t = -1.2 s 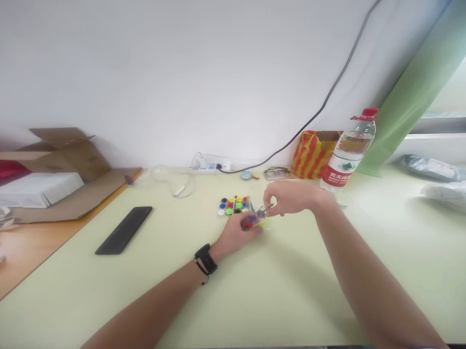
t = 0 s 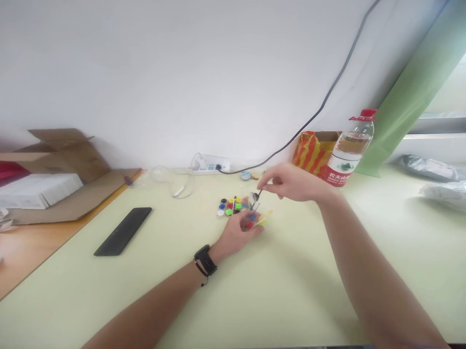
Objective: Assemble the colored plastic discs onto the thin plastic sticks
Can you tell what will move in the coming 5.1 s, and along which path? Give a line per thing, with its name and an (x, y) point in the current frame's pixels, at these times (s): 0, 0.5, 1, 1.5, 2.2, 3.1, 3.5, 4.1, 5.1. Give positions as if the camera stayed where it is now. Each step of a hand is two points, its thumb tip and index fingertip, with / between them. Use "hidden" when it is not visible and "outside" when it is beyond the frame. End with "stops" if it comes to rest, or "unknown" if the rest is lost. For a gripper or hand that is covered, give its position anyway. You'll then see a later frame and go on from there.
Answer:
black plastic stick with disc: (256, 198) (250, 205) (250, 217) (253, 214) (253, 215) (250, 215) (251, 192) (246, 194) (244, 209)
left hand: (265, 228)/(261, 218) (265, 227)/(258, 223) (265, 227)/(254, 227) (266, 225)/(261, 218) (267, 225)/(262, 215) (266, 224)/(259, 219) (263, 222)/(258, 212) (261, 219)/(256, 214) (261, 219)/(254, 216)
right hand: (268, 190)/(260, 194) (260, 197)/(253, 201) (254, 210)/(259, 216) (263, 221)/(257, 212) (264, 207)/(256, 209) (261, 213)/(256, 216) (262, 187)/(255, 189) (256, 184)/(251, 185) (258, 205)/(249, 212)

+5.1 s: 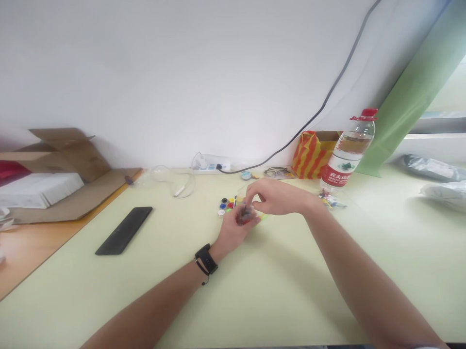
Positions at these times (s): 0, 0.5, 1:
right hand: (258, 205)/(249, 212) (248, 193)/(260, 202) (243, 207)/(270, 219)

